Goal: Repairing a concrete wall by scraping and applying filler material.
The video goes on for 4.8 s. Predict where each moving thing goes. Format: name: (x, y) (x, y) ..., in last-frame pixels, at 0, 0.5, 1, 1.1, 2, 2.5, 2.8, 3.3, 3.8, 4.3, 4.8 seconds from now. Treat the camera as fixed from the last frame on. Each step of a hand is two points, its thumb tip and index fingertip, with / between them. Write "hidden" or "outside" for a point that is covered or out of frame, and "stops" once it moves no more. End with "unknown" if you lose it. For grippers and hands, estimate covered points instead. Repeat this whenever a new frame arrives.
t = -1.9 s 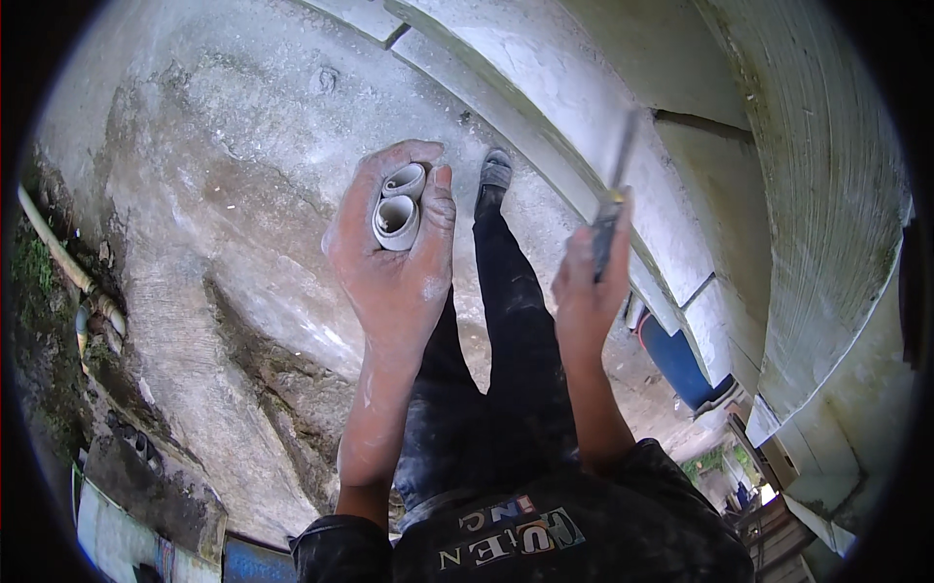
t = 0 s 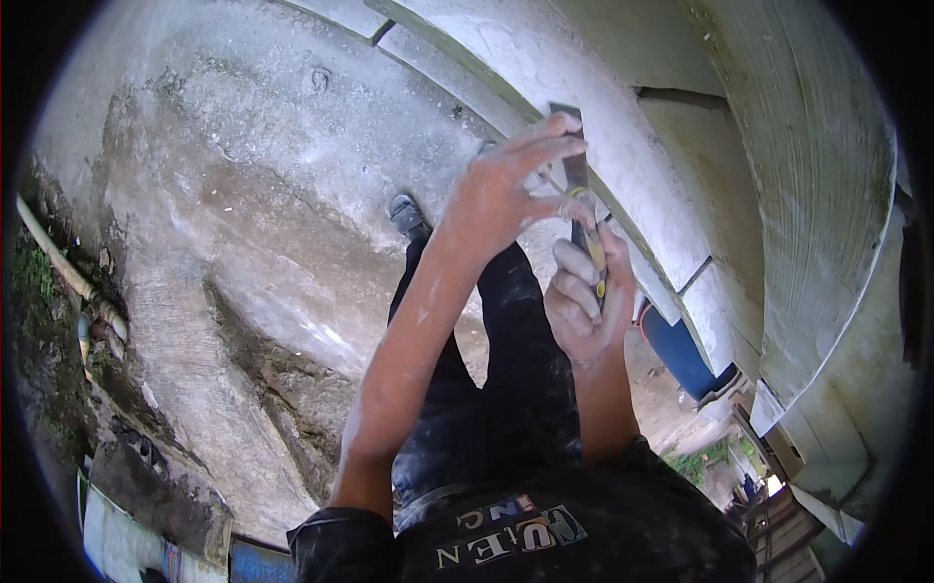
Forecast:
putty knife with black and yellow handle: (579, 200) (576, 210) (571, 208) (572, 215) (595, 197) (597, 211) (602, 204) (598, 177) (602, 202) (600, 161) (595, 182)
left hand: (579, 223)/(581, 149) (580, 221)/(584, 155) (587, 185)/(585, 145) (585, 191)/(585, 154) (599, 174)/(601, 139) (597, 186)/(594, 151) (603, 180)/(596, 143) (608, 164)/(594, 123) (607, 172)/(600, 139) (601, 137)/(597, 113) (603, 154)/(588, 122)
right hand: (607, 230)/(592, 228) (604, 231)/(589, 227) (590, 224)/(573, 215) (593, 231)/(575, 228) (617, 212)/(599, 193) (615, 229)/(582, 234) (597, 219)/(603, 184) (602, 205)/(604, 172) (612, 212)/(610, 181) (610, 181)/(608, 152) (604, 195)/(604, 160)

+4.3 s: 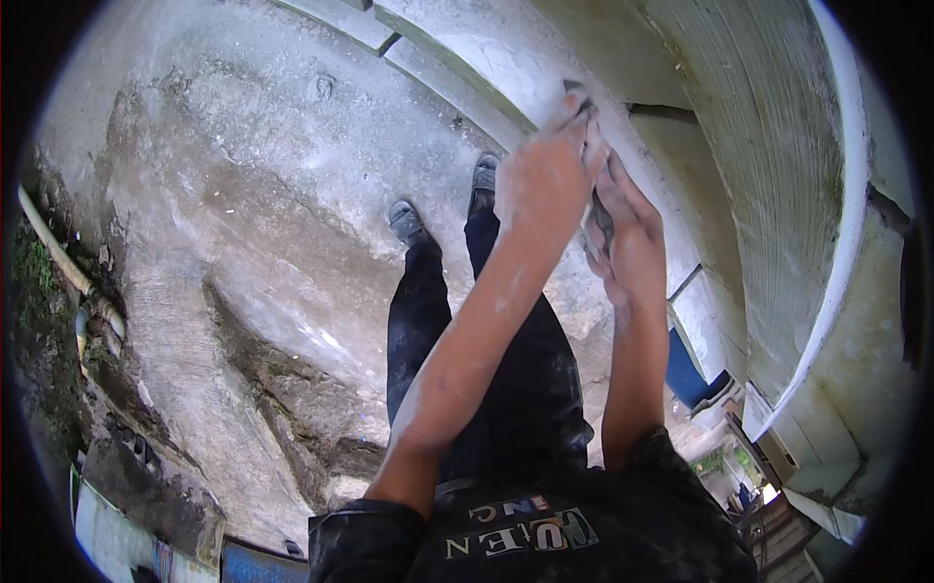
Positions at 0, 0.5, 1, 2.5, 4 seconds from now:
putty knife with black and yellow handle: (591, 172) (586, 192) (593, 196) (562, 209) (550, 197)
left hand: (592, 149)/(589, 127) (593, 166)/(580, 135) (596, 162)/(592, 138) (558, 166)/(555, 144) (545, 157)/(547, 134)
right hand: (599, 191)/(599, 164) (594, 204)/(595, 172) (603, 205)/(600, 176) (571, 219)/(569, 183) (557, 203)/(554, 169)

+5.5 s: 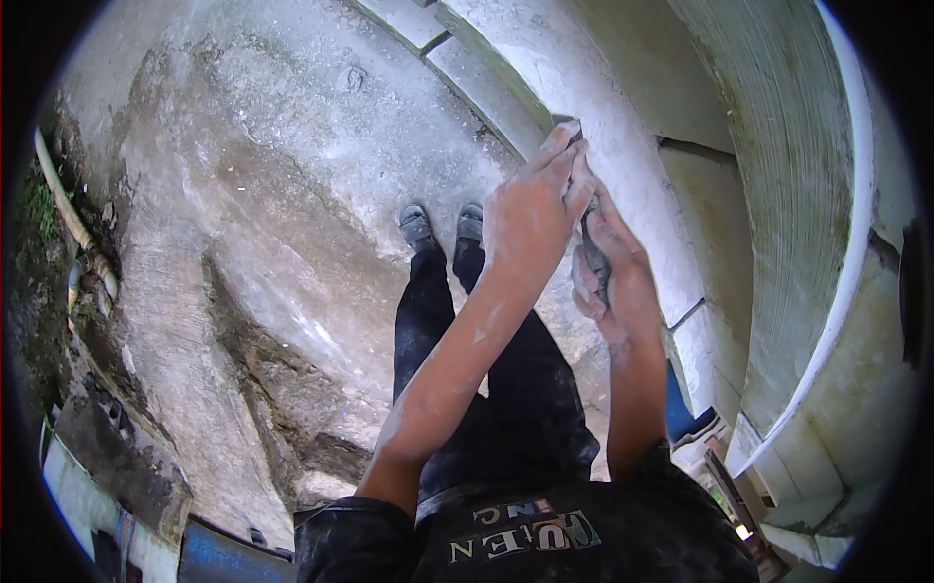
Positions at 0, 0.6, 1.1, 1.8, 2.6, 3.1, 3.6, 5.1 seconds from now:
putty knife with black and yellow handle: (582, 208) (598, 222) (590, 201) (588, 208) (600, 237) (600, 204) (604, 224) (596, 206)
left hand: (578, 180)/(579, 155) (588, 182)/(587, 160) (583, 160)/(581, 141) (588, 176)/(588, 155) (587, 192)/(591, 169) (588, 173)/(584, 147) (586, 180)/(586, 155) (579, 164)/(580, 142)
right hand: (593, 219)/(586, 189) (605, 236)/(600, 198) (603, 218)/(593, 183) (599, 227)/(595, 188) (610, 237)/(600, 205) (609, 215)/(599, 183) (610, 226)/(595, 191) (609, 209)/(591, 179)

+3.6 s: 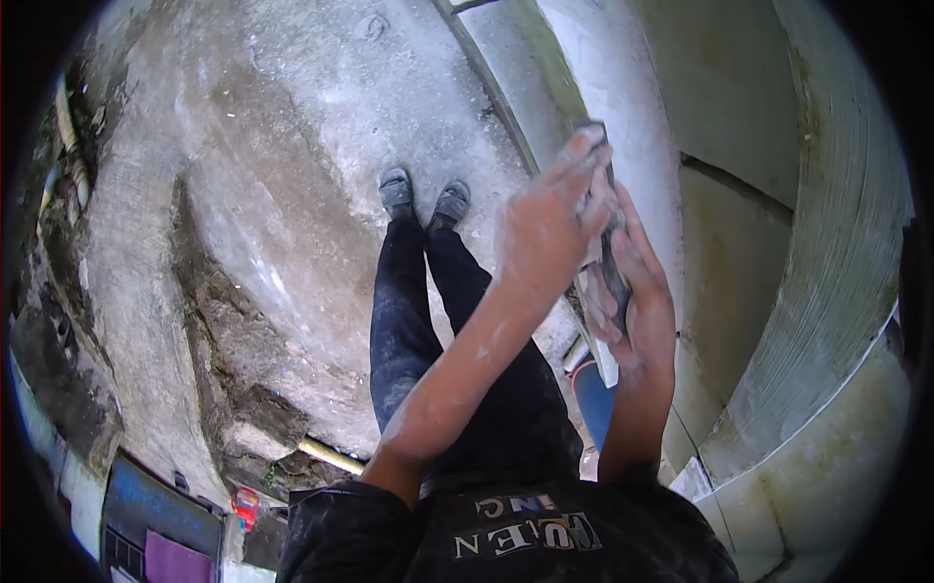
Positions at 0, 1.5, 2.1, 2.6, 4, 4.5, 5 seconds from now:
putty knife with black and yellow handle: (604, 227) (601, 206) (588, 211) (583, 182) (585, 230) (578, 233) (581, 223)
left hand: (597, 175)/(603, 149) (594, 155)/(600, 133) (584, 158)/(590, 133) (578, 131)/(582, 112) (583, 180)/(588, 164) (586, 180)/(590, 163) (587, 175)/(591, 156)
right hand: (612, 230)/(601, 191) (615, 211)/(599, 177) (596, 202)/(593, 164) (594, 188)/(586, 153) (597, 239)/(584, 199) (592, 240)/(583, 202) (597, 229)/(580, 194)

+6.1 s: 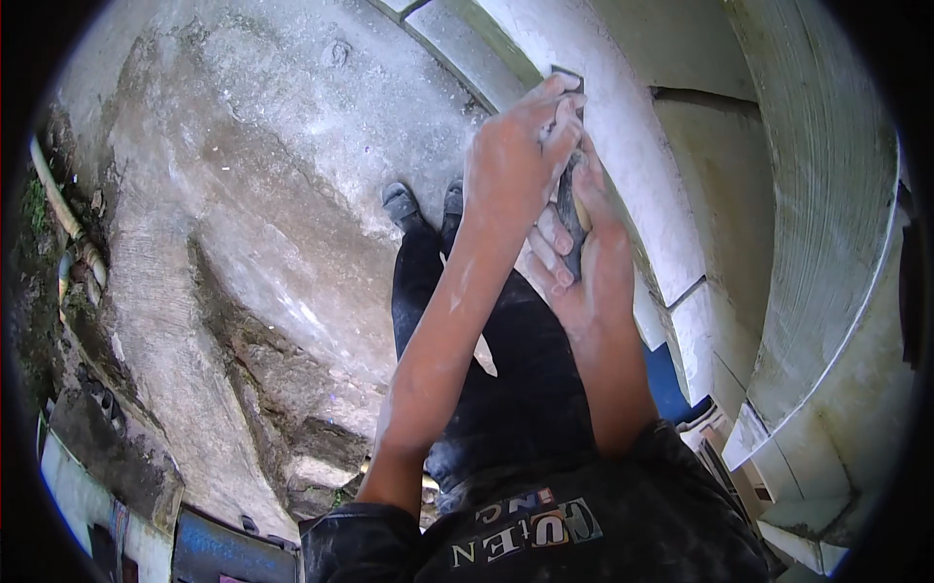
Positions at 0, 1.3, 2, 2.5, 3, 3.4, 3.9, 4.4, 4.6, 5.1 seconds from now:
putty knife with black and yellow handle: (566, 171) (592, 171) (599, 154) (592, 161) (582, 176) (576, 155) (571, 153) (570, 175) (571, 163) (576, 164)
left hand: (567, 132)/(572, 115) (582, 120)/(583, 108) (599, 120)/(597, 101) (587, 117)/(582, 101) (576, 123)/(571, 107) (570, 105)/(566, 91) (567, 103)/(562, 92) (566, 119)/(566, 110) (568, 107)/(564, 97) (572, 110)/(566, 100)
right hand: (584, 174)/(564, 139) (610, 169)/(586, 138) (612, 161)/(595, 132) (604, 161)/(587, 131) (595, 163)/(576, 134) (591, 150)/(571, 120) (588, 146)/(564, 120) (591, 170)/(566, 139) (591, 160)/(565, 129) (593, 159)/(565, 130)

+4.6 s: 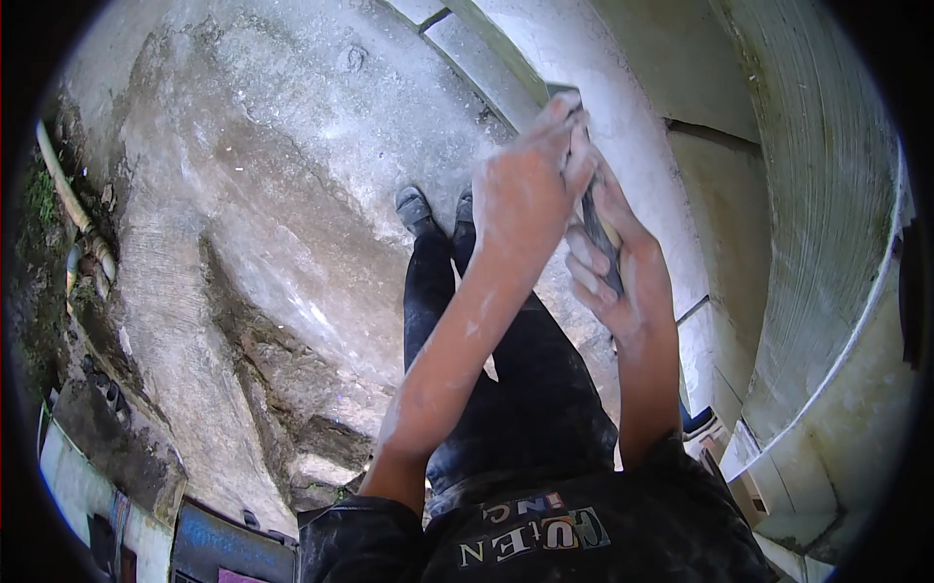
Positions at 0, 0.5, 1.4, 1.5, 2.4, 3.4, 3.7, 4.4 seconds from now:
putty knife with black and yellow handle: (584, 189) (589, 191) (604, 198) (637, 187) (591, 154) (597, 141) (555, 113) (568, 163)
rolled white sandpaper sheets: hidden hidden (535, 209) (519, 202) (447, 267) (381, 273) (374, 261) (469, 122)
left hand: (583, 136)/(579, 124) (587, 139)/(581, 127) (557, 192)/(554, 147) (542, 182)/(528, 140) (437, 227)/(447, 225) (372, 233)/(387, 229) (365, 219)/(384, 214) (520, 156)/(519, 77)
right hand: (603, 190)/(579, 155) (605, 189)/(579, 155) (604, 227)/(611, 185) (619, 216)/(634, 176) (539, 180)/(589, 134) (543, 148)/(589, 122) (501, 135)/(547, 104) (587, 172)/(542, 155)

